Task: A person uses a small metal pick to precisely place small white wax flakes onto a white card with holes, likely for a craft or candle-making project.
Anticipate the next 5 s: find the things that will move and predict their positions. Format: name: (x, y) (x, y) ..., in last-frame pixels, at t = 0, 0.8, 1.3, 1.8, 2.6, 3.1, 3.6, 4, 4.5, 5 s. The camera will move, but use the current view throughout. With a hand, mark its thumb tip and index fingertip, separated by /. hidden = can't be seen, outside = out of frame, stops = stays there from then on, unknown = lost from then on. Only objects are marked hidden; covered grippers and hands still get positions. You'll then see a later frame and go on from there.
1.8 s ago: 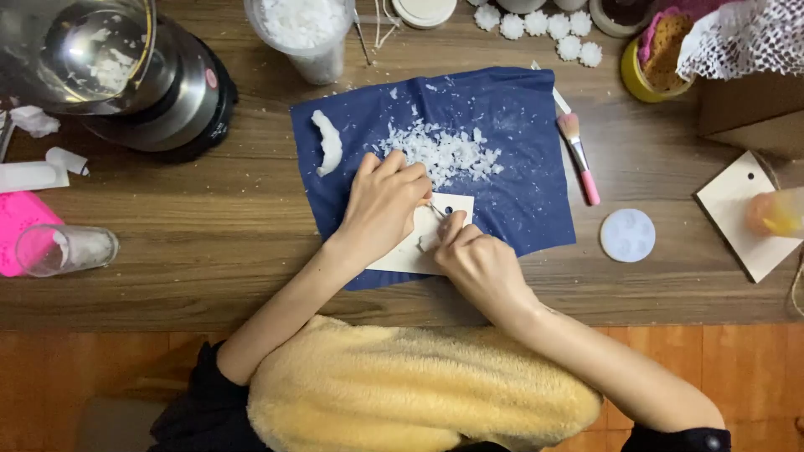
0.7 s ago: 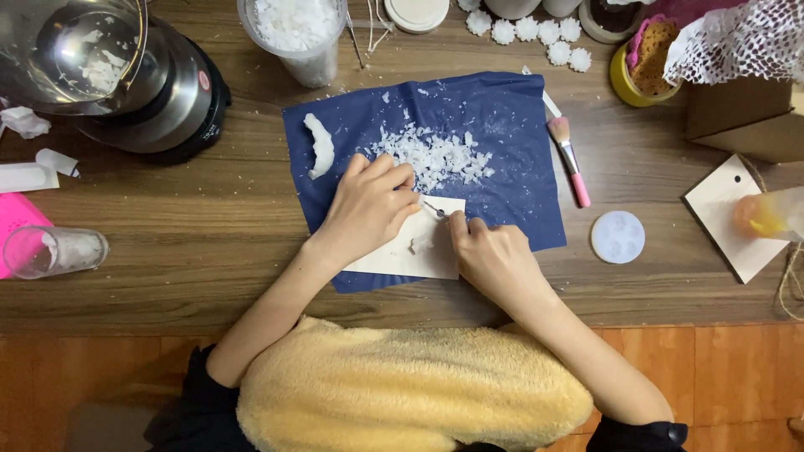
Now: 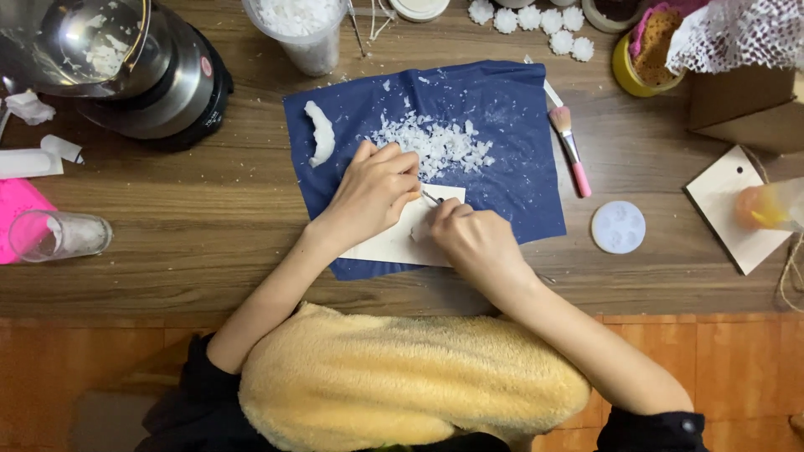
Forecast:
thin metal sculpting pick: (484, 236) (493, 212) (511, 210) (496, 213) (496, 223) (478, 240) (488, 237) (491, 234) (479, 237) (482, 242)
right hand: (460, 224)/(463, 219) (475, 207)/(449, 190) (475, 207)/(469, 202) (468, 219)/(452, 201) (472, 226)/(455, 202) (460, 229)/(449, 204) (461, 230)/(451, 206) (464, 229)/(456, 207) (461, 226)/(454, 205) (455, 224)/(456, 218)

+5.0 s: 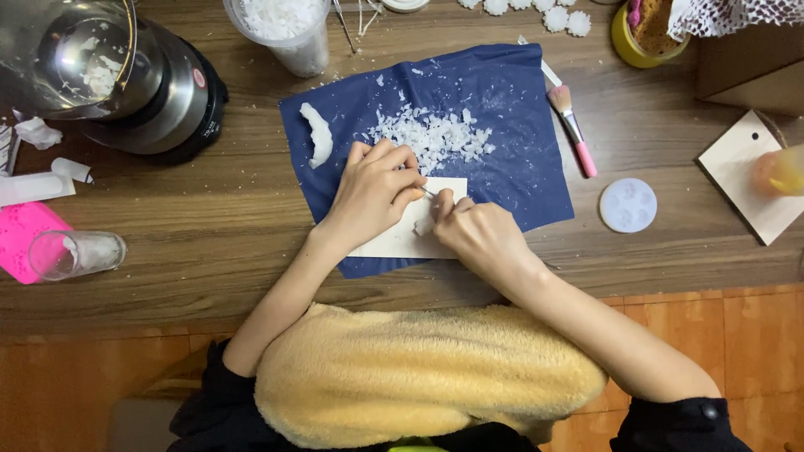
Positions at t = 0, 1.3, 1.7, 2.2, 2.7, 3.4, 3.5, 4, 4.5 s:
thin metal sculpting pick: (487, 230) (522, 154) (508, 174) (491, 167) (478, 178) (476, 182) (478, 183) (486, 186) (489, 182)
small white wax chunk: (423, 227) (423, 227) (423, 229) (406, 162) (409, 173) (404, 175) (403, 172) (399, 176) (391, 175)
left hand: (423, 191)/(414, 195) (398, 150)/(406, 142) (440, 243)/(430, 206) (408, 162)/(414, 143) (429, 187)/(427, 164) (431, 178)/(420, 153) (436, 182)/(424, 148) (428, 180)/(405, 173) (430, 175)/(404, 177)
right hand: (458, 214)/(459, 208) (477, 143)/(453, 120) (447, 160)/(460, 169) (459, 158)/(446, 138) (437, 174)/(430, 171) (438, 186)/(435, 183) (443, 186)/(437, 183) (454, 182)/(445, 181) (451, 177)/(445, 170)

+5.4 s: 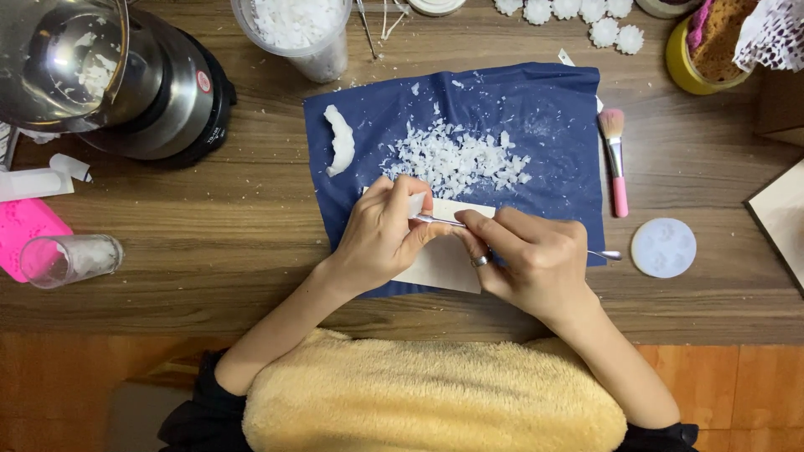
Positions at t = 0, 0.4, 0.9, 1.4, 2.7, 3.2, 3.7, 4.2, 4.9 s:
thin metal sculpting pick: (515, 236) (519, 237) (520, 235) (524, 232) (529, 242) (526, 242) (532, 233) (508, 239) (516, 235)
small white wax chunk: (416, 205) (416, 208) (412, 208) (405, 197) (412, 213) (406, 218) (402, 210) (412, 214) (420, 220)
left hand: (450, 224)/(427, 208) (449, 222)/(424, 211) (447, 213)/(420, 211) (454, 229)/(421, 218) (451, 225)/(417, 218) (448, 218)/(411, 235) (455, 247)/(411, 235) (452, 233)/(425, 221) (456, 233)/(425, 230)
right hand: (470, 227)/(466, 229) (474, 223)/(470, 228) (486, 224)/(469, 216) (480, 214)/(477, 209) (485, 229)/(472, 225) (494, 238)/(465, 216) (484, 223)/(476, 214) (459, 235)/(454, 231) (466, 232)/(459, 228)

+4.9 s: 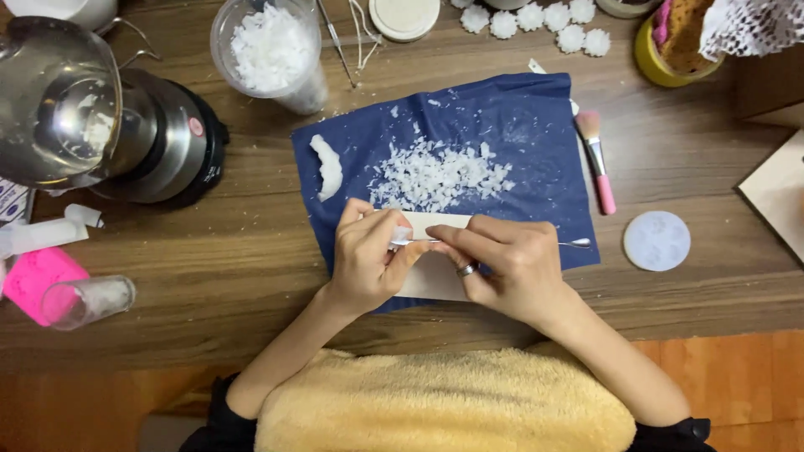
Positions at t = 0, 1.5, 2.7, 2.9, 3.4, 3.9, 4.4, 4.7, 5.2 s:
thin metal sculpting pick: (490, 242) (497, 246) (505, 248) (507, 249) (505, 248) (512, 249) (490, 244) (489, 239) (510, 233)
left hand: (435, 245)/(407, 244) (427, 239)/(408, 234) (428, 237)/(411, 234) (428, 236)/(409, 235) (429, 238)/(400, 257) (433, 240)/(412, 240) (428, 242)/(413, 252) (427, 233)/(398, 257) (420, 240)/(430, 215)
right hand: (442, 243)/(436, 240) (448, 237)/(447, 239) (454, 237)/(449, 237) (455, 239)/(450, 239) (453, 237)/(447, 237) (458, 242)/(454, 241) (441, 243)/(440, 245) (441, 236)/(440, 233) (453, 215)/(451, 211)

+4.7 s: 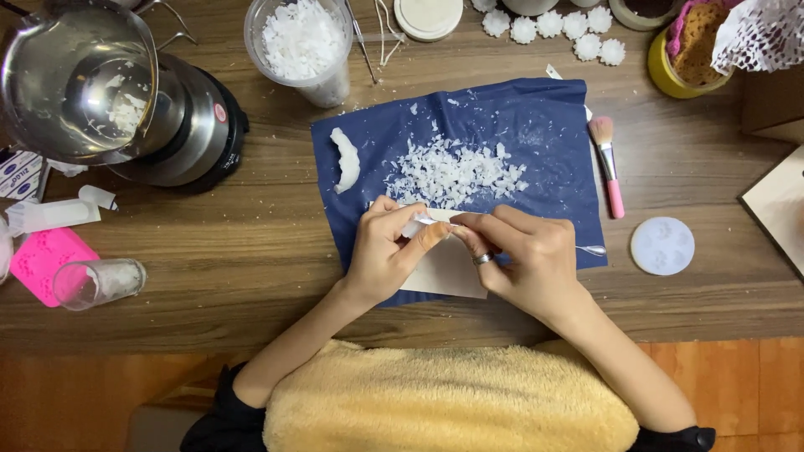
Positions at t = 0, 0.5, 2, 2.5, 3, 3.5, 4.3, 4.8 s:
thin metal sculpting pick: (510, 235) (532, 229) (500, 214) (498, 229) (509, 234) (540, 231) (480, 240) (513, 235)
small white wax chunk: (413, 226) (417, 239) (406, 202) (418, 205) (458, 224) (427, 196) stops
left hand: (449, 227)/(418, 249) (444, 233)/(456, 208) (395, 178)/(424, 166) (360, 170)/(438, 154) (449, 231)/(468, 236) (424, 204)/(440, 184) (416, 206)/(426, 186) (420, 202)/(423, 188)
right hand: (463, 229)/(462, 227) (476, 210)/(474, 205) (482, 200)/(465, 158) (440, 237)/(455, 215) (452, 227)/(447, 208) (504, 219)/(492, 205) (454, 230)/(427, 216) (480, 219)/(459, 209)

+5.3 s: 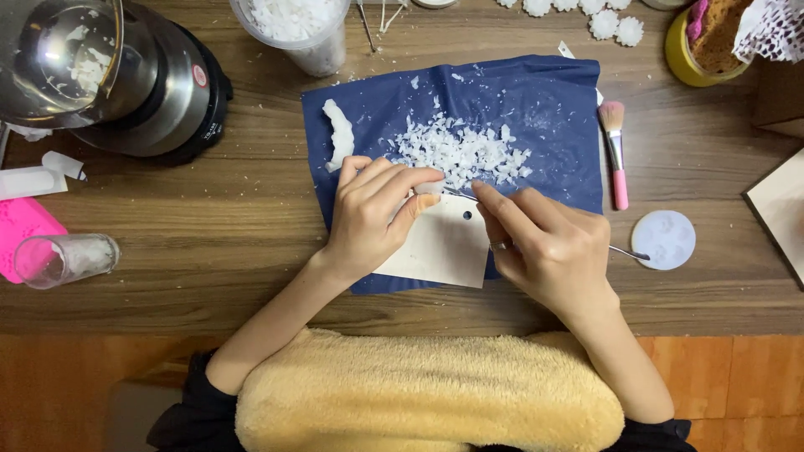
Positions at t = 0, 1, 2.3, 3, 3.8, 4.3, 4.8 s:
thin metal sculpting pick: (545, 225) (561, 249) (527, 237) (526, 233) (535, 236) (527, 210) (531, 209)
small white wax chunk: (430, 187) (437, 218) (427, 217) (430, 221) (436, 207) (431, 194) (436, 199)
left hand: (439, 192)/(444, 175) (444, 218)/(444, 213) (442, 219)/(445, 209) (442, 218)/(449, 228) (441, 212)/(442, 225) (432, 206)/(434, 218) (443, 213)/(436, 210)
right hand: (504, 205)/(481, 196) (519, 250)/(488, 230) (490, 238)/(470, 234) (472, 225)/(464, 236) (502, 220)/(450, 197) (508, 187)/(482, 148) (504, 192)/(475, 165)

